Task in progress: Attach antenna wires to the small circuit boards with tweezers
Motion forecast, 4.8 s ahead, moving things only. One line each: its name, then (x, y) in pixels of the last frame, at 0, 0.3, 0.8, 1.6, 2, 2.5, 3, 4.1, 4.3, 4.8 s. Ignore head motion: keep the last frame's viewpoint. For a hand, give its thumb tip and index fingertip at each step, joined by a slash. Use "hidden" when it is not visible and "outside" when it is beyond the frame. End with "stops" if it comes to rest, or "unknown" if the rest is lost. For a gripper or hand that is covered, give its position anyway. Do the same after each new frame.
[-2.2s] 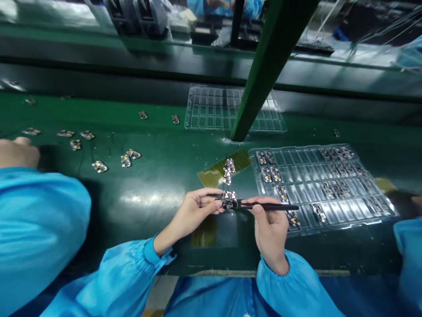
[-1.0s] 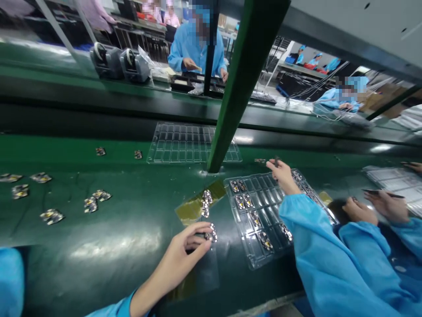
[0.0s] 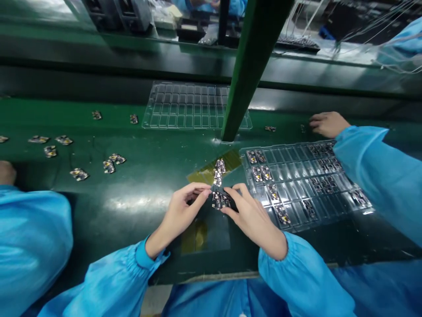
black tweezers: (231, 200) (230, 198) (244, 213) (238, 211) (258, 209) (229, 217) stops
small circuit board with antenna wire: (225, 201) (219, 196) (224, 212) (216, 207) (218, 201) (210, 268) (209, 255) stops
left hand: (210, 192)/(211, 190) (212, 195)/(214, 193) (222, 205)/(231, 211) (223, 216)/(229, 200) (215, 195)/(220, 191) (207, 258)/(219, 260) (205, 252)/(215, 252) stops
right hand: (225, 209)/(224, 192) (229, 205)/(228, 196) (227, 210)/(225, 214) (223, 210)/(223, 207) (241, 208)/(231, 216) (212, 222)/(213, 219) stops

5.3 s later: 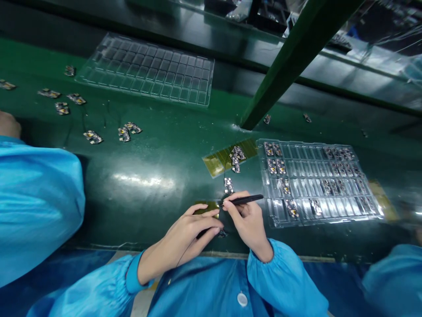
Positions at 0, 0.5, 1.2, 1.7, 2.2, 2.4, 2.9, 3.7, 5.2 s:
black tweezers: (243, 200) (242, 199) (243, 199) (250, 197) (286, 199) (288, 189) (275, 189) (275, 189) (270, 204)
small circuit board with antenna wire: (222, 232) (222, 232) (223, 233) (220, 231) (234, 196) (234, 190) (233, 201) (234, 201) (234, 195)
left hand: (216, 230)/(225, 232) (216, 230)/(224, 232) (217, 231)/(225, 232) (216, 229)/(224, 231) (244, 197)/(244, 189) (250, 197)/(249, 184) (245, 204)/(247, 189) (244, 203)/(246, 190) (242, 187)/(244, 180)
right hand: (225, 202)/(226, 202) (226, 201)/(227, 202) (226, 199)/(229, 200) (233, 195)/(237, 196) (272, 193)/(272, 194) (268, 186)/(269, 187) (254, 188)/(258, 189) (252, 189)/(256, 191) (247, 200)/(253, 197)

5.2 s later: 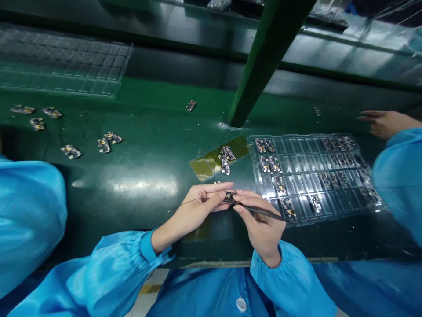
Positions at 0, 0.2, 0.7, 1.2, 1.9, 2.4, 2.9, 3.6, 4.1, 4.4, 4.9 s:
black tweezers: (260, 210) (259, 211) (273, 207) (248, 187) (250, 190) (253, 191) (257, 192) (237, 210) (234, 209) stops
small circuit board with antenna wire: (229, 197) (229, 198) (234, 199) (225, 186) (191, 101) (183, 97) stops
small circuit board with antenna wire: (218, 183) (218, 183) (218, 183) (218, 183) (218, 183) (218, 183) (220, 181) (203, 234) (207, 260) stops
left hand: (230, 193)/(234, 183) (229, 193)/(233, 183) (232, 198)/(232, 190) (225, 187)/(222, 179) (194, 88)/(191, 89) (204, 129)/(199, 121) (220, 196)/(222, 188) (208, 215)/(206, 222) (208, 257)/(214, 262) (208, 254)/(213, 259) (205, 247)/(209, 253)
right hand: (236, 206)/(240, 204) (237, 205)/(240, 203) (264, 201)/(259, 201) (233, 185)/(231, 189) (243, 183)/(236, 191) (246, 186)/(240, 191) (247, 188)/(242, 192) (217, 213)/(218, 210) (216, 212)/(216, 212) stops

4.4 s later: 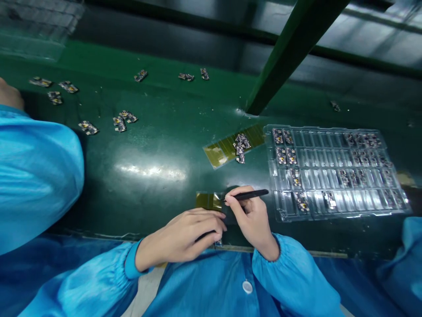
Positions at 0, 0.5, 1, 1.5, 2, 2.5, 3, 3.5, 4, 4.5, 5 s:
black tweezers: (247, 195) (246, 194) (246, 197) (246, 194) (267, 190) (413, 190) (289, 177) (279, 173) stops
small circuit board with antenna wire: (218, 241) (219, 239) (220, 237) (220, 238) (224, 233) (257, 185) (244, 187) (242, 181) (241, 179) (240, 182) (241, 183)
left hand: (219, 236)/(224, 242) (215, 230)/(219, 236) (217, 229)/(219, 233) (217, 229)/(220, 232) (212, 224)/(217, 228) (241, 180)/(232, 181) (240, 183)/(237, 175) (238, 184)/(238, 176) (238, 184)/(237, 176) (238, 188)/(242, 177) (237, 189)/(242, 179)
right hand: (228, 197)/(229, 197) (228, 195)/(229, 196) (228, 199)/(228, 199) (227, 197)/(230, 196) (246, 188)/(248, 189) (380, 173)/(373, 177) (264, 172)/(267, 174) (260, 171)/(262, 171) (258, 170)/(261, 172) stops

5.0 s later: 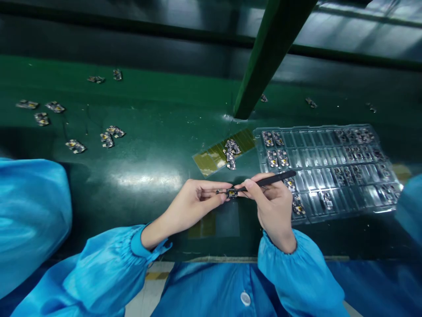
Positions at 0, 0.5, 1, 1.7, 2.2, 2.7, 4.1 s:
black tweezers: (266, 181) (266, 183) (271, 226) (262, 211) (261, 206) (264, 209) (272, 204)
small circuit board with antenna wire: (229, 193) (229, 194) (226, 194) (226, 195) (225, 193) (225, 192) (146, 88)
left hand: (228, 198)/(234, 187) (229, 197)/(234, 189) (226, 193)/(226, 189) (225, 188)/(227, 183) (223, 187)/(226, 183) (223, 185)/(224, 181) (174, 108)/(170, 99)
right hand: (245, 180)/(249, 181) (244, 182)/(248, 182) (242, 207)/(246, 209) (236, 204)/(242, 204) (234, 202)/(237, 200) (240, 202)/(244, 200) (250, 197)/(255, 197)

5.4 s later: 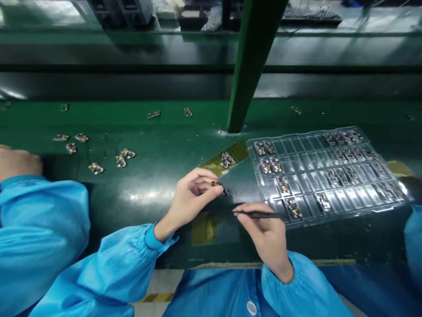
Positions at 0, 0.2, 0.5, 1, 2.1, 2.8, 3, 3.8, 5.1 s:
black tweezers: (258, 215) (240, 221) (239, 220) (240, 219) (239, 212) (245, 208) (266, 202) (266, 196) (260, 194)
small circuit board with antenna wire: (220, 187) (223, 193) (227, 194) (226, 194) (212, 246) (213, 244) (215, 223) (228, 195) (230, 202)
left hand: (223, 188)/(216, 182) (226, 197)/(222, 192) (230, 197)/(230, 192) (230, 196)/(230, 192) (214, 251)/(219, 252) (213, 247)/(216, 247) (217, 221)/(216, 214) (234, 203)/(232, 187) (235, 211)/(237, 194)
right hand: (239, 214)/(241, 211) (225, 224)/(225, 223) (223, 221)/(223, 220) (223, 221)/(223, 219) (222, 216)/(225, 216) (227, 210)/(230, 211) (247, 199)/(249, 200) (244, 192)/(247, 193) (238, 195)/(243, 195)

